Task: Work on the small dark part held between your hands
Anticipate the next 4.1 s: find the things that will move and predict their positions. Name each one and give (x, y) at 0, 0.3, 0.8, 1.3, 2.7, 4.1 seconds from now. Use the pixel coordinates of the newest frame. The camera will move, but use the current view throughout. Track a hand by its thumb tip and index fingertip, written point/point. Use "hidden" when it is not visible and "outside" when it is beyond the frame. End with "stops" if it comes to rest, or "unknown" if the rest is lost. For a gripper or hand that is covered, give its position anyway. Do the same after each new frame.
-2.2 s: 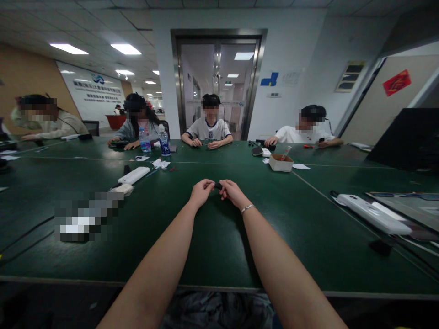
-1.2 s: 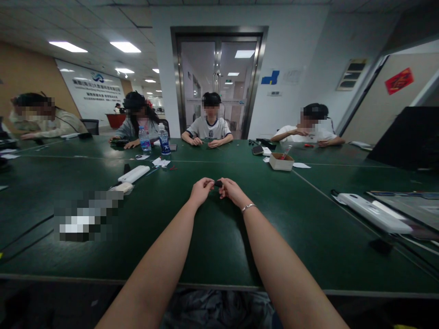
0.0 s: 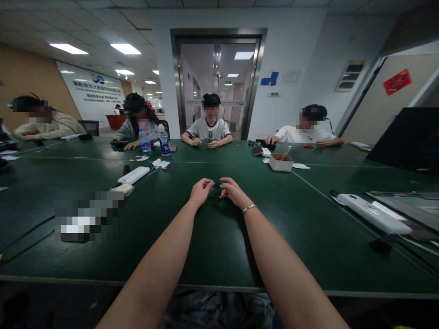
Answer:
right hand: (219, 183)/(221, 181) (219, 182)/(220, 181) (220, 183)/(220, 181) (220, 181)/(221, 181) (218, 183)/(220, 181) (213, 193)/(215, 188)

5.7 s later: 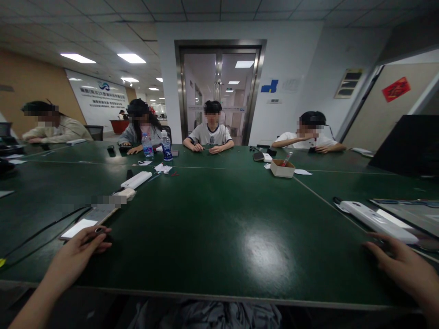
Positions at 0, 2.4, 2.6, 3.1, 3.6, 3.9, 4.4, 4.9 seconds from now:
small black USB drive: (96, 236) hidden (109, 242) stops
small black USB drive: (381, 247) (225, 190) (225, 191) (226, 191) (217, 193) stops
right hand: (367, 239)/(366, 233) (222, 193)/(221, 192) (221, 193)/(220, 192) (221, 197)/(219, 196) (216, 197)/(216, 193) (218, 193)/(218, 189) stops

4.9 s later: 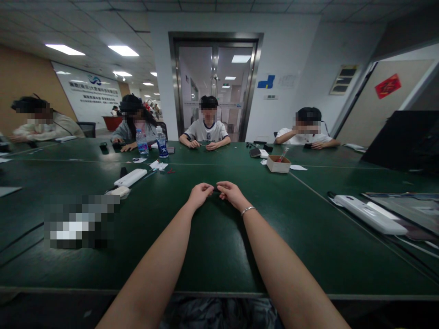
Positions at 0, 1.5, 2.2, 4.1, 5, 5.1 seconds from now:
left hand: (214, 188)/(213, 189) (213, 185)/(212, 191) (213, 185)/(211, 195) (234, 187)/(238, 184) (210, 186)/(212, 186) (210, 186)/(213, 185)

